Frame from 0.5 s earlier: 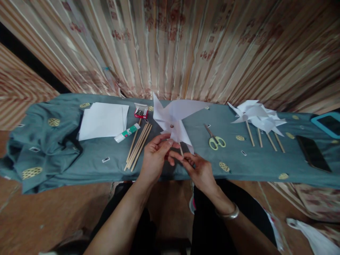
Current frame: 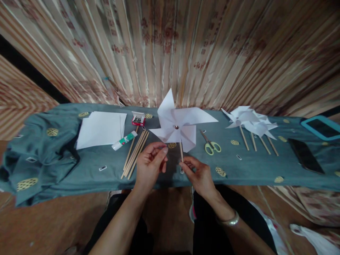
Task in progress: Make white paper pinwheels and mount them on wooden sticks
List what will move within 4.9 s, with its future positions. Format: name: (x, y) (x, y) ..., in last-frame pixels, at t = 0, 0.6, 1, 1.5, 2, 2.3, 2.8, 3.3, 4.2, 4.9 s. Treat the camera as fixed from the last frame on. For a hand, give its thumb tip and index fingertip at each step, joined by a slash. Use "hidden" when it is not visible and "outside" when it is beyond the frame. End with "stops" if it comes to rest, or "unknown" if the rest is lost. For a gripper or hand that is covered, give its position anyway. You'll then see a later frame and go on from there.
white paper pinwheel on a wooden stick: (177, 128) (176, 124) (179, 127) (185, 129) (164, 143) (166, 135) (181, 120) (182, 121) (189, 124) (184, 124)
left hand: (170, 148)/(166, 148) (183, 161)/(181, 156) (185, 162)/(183, 160) (186, 161)/(184, 159) (181, 159)/(178, 157) (183, 158)/(180, 156) (185, 156)/(181, 152) (184, 155)/(182, 151) (186, 158)/(184, 154) (182, 157)/(180, 153)
right hand: (181, 164)/(180, 163) (179, 165)/(176, 164) (195, 150)/(196, 141) (196, 151)/(196, 143) (201, 157)/(195, 159) (209, 150)/(207, 146) (198, 129)/(199, 120) (193, 142)/(191, 134) (206, 133)/(206, 128) (223, 133)/(221, 136)

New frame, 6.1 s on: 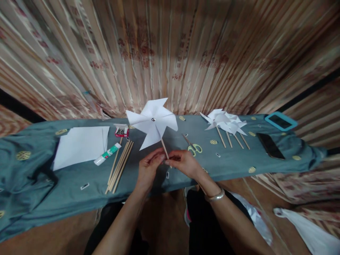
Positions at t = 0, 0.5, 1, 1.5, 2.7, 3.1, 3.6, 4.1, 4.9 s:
white paper pinwheel on a wooden stick: (154, 120) (216, 110) (213, 120) (211, 123) stops
square sheet of white paper: (81, 146) (81, 146) (81, 146) (81, 146) (81, 146) (81, 146) (81, 146) (81, 148) (146, 137)
left hand: (165, 155)/(163, 150) (161, 160)/(160, 154) (162, 161)/(160, 156) (157, 165)/(159, 161) (114, 162)/(116, 158) (119, 160)/(122, 156) (105, 162)/(108, 156) (99, 164)/(100, 158) (125, 165)/(123, 155)
right hand: (164, 162)/(165, 162) (216, 138)/(219, 141) (217, 143)/(221, 146) (192, 143)/(193, 143) (123, 136)/(123, 137) (121, 136)/(122, 138) (91, 161)/(87, 152) (86, 162)/(84, 155) (152, 143)/(154, 142)

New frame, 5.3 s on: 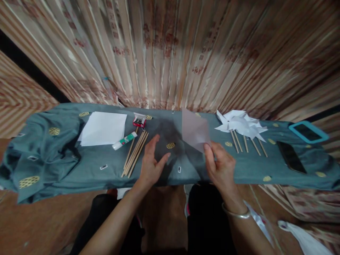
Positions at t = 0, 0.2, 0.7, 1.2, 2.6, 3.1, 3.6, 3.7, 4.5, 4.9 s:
square sheet of white paper: (195, 131) (179, 143) (174, 157) (167, 152) (168, 157) (168, 157) (168, 160) (168, 160) (166, 160) (165, 159)
left hand: (168, 154)/(159, 136) (161, 146)/(148, 129) (166, 169)/(168, 164) (159, 166)/(160, 153) (156, 165)/(158, 151) (155, 161)/(154, 152) (157, 162)/(158, 156) (156, 162)/(155, 154) (154, 163)/(154, 154) (172, 184)/(173, 168)
right hand: (203, 148)/(198, 143) (185, 162)/(180, 157) (183, 170)/(180, 153) (171, 149)/(172, 138) (179, 156)/(174, 150) (178, 158)/(177, 147) (178, 159)/(177, 151) (178, 159)/(176, 151) (176, 160)/(173, 155) (178, 161)/(173, 155)

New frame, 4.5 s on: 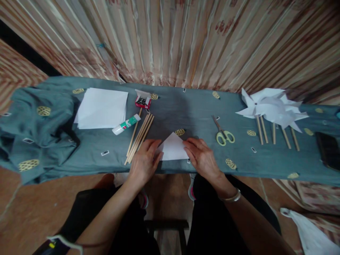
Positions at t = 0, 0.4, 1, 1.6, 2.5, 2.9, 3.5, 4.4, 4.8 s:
square sheet of white paper: (173, 148) (172, 147) (175, 149) (174, 149) (189, 147) (201, 140) (184, 151) (179, 152) (180, 151)
left hand: (160, 151)/(160, 141) (180, 174)/(181, 157) (162, 176)/(167, 159) (163, 176)/(167, 159) (174, 163)/(165, 145) (184, 164)/(203, 154) (171, 160)/(175, 159) (166, 160)/(165, 151) (171, 164)/(178, 153)
right hand: (186, 149)/(182, 142) (187, 149)/(181, 143) (202, 151)/(198, 142) (184, 176)/(185, 157) (217, 151)/(218, 140) (198, 161)/(192, 154) (204, 162)/(192, 152) (192, 155)/(193, 157) (191, 151)/(192, 153)

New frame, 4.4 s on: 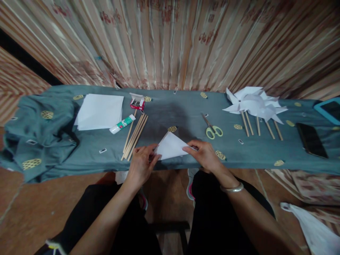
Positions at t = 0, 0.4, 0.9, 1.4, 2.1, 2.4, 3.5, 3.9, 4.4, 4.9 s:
square sheet of white paper: (171, 147) (172, 144) (171, 144) (171, 144) (168, 142) (169, 142) (171, 146) (178, 149) (170, 131) (167, 117)
left hand: (159, 153)/(158, 146) (164, 156)/(169, 145) (175, 165)/(176, 150) (176, 164)/(176, 149) (175, 165)/(175, 149) (174, 166)/(175, 149) (159, 156)/(151, 138) (174, 150)/(171, 146) (170, 139)/(164, 134) (161, 128)/(158, 121)
right hand: (184, 148)/(185, 150) (182, 145)/(184, 147) (182, 146)/(184, 146) (182, 144)/(184, 145) (178, 149)/(170, 142) (177, 151)/(171, 143) (191, 150)/(190, 150) (198, 144)/(198, 143) (214, 134)/(212, 129) (209, 133)/(209, 130)

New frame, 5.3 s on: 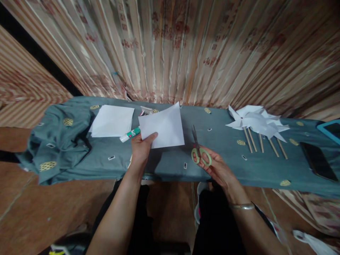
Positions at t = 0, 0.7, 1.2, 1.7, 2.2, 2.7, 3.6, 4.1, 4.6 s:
square sheet of white paper: (164, 128) (166, 132) (166, 132) (167, 132) (167, 132) (167, 133) (166, 135) (169, 136) (169, 137)
scissors with light green handles: (199, 149) (192, 163) (191, 164) stops
left hand: (158, 133)/(154, 130) (161, 138)/(157, 135) (161, 139)/(157, 136) (161, 140)/(157, 136) (161, 140)/(157, 137) (160, 140)/(157, 138) (160, 140)/(157, 137) (163, 142)/(160, 139) (163, 142)/(160, 140)
right hand: (201, 154)/(195, 148) (194, 173)/(184, 165) (192, 172)/(183, 166) (193, 174)/(183, 166) (192, 174)/(183, 166) (191, 177)/(183, 168) (189, 177)/(183, 168) stops

